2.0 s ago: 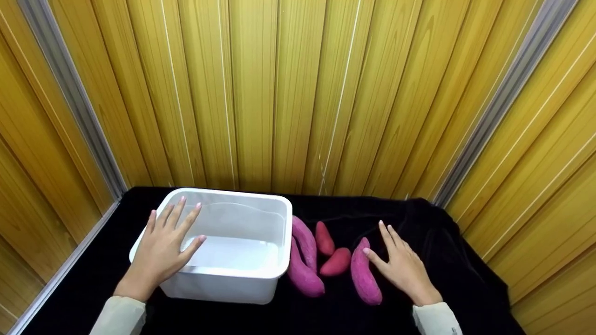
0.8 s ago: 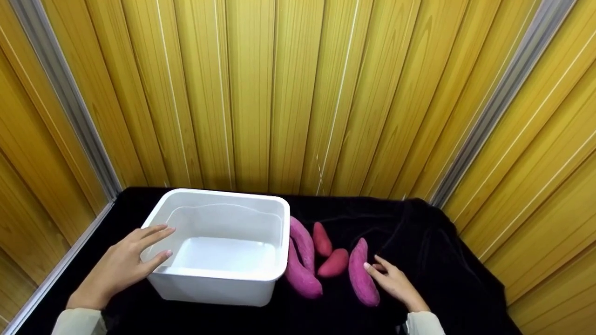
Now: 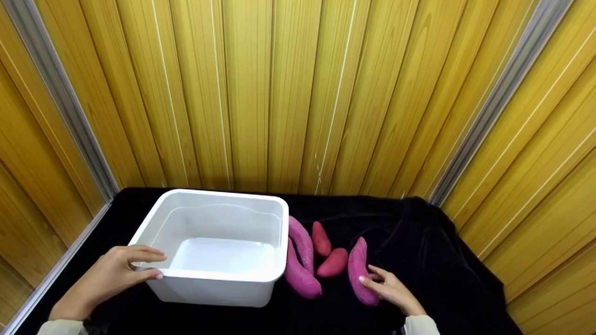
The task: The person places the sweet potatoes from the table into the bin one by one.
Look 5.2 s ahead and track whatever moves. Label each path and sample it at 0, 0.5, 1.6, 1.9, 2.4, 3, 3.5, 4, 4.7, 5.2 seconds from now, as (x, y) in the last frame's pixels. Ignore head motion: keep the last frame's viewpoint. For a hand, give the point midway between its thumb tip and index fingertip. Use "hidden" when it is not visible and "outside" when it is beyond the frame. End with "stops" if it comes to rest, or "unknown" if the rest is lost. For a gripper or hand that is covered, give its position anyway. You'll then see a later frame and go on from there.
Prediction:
long purple sweet potato: (359, 273) (359, 273) (360, 273) (360, 273) (360, 272) (360, 268) (359, 263) (357, 256) (352, 247) (346, 238)
right hand: (371, 276) (370, 278) (369, 282) (370, 281) (370, 279) (370, 277) (370, 273) (369, 266) (365, 257) (360, 249)

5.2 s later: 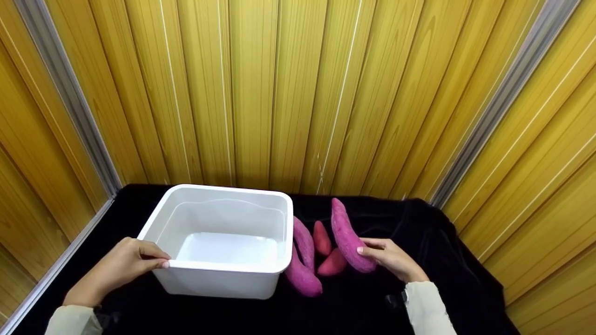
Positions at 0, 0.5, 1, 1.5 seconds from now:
long purple sweet potato: (347, 237) (340, 230) (330, 221) (325, 217)
right hand: (361, 249) (354, 240) (346, 232) (341, 229)

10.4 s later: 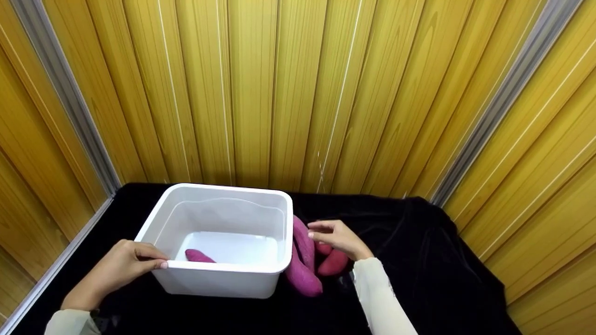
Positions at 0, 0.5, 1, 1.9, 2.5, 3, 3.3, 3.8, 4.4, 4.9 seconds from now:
right hand: (314, 234) (317, 245) (317, 257) (312, 273) (310, 276) (309, 281) (310, 283) stops

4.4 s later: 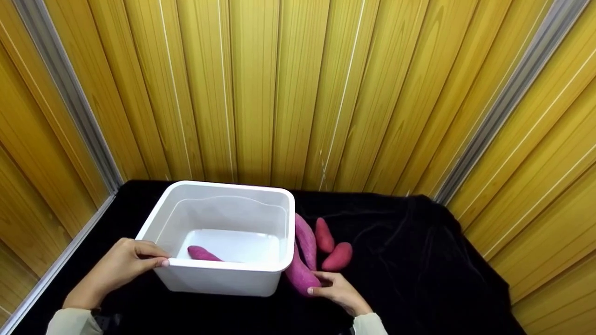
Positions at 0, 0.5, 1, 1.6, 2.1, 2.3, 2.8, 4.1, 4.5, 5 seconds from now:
long curved purple sweet potato: (298, 269) (298, 269) (299, 269) (300, 267) (302, 262) (303, 261) (305, 256) (310, 238) (311, 234) (310, 227)
right hand: (314, 285) (315, 284) (316, 285) (317, 282) (320, 278) (321, 276) (324, 272) (331, 257) (332, 253) (333, 247)

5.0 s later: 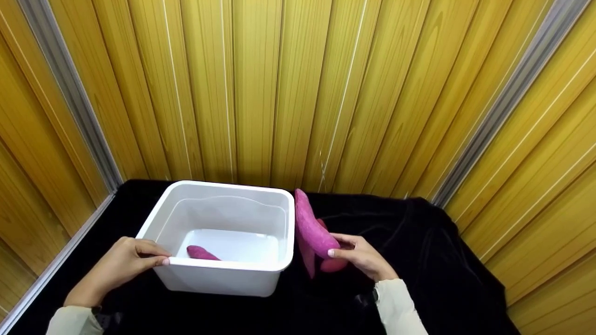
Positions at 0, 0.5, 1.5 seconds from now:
long curved purple sweet potato: (310, 228) (311, 223) (310, 213)
right hand: (332, 248) (334, 243) (332, 234)

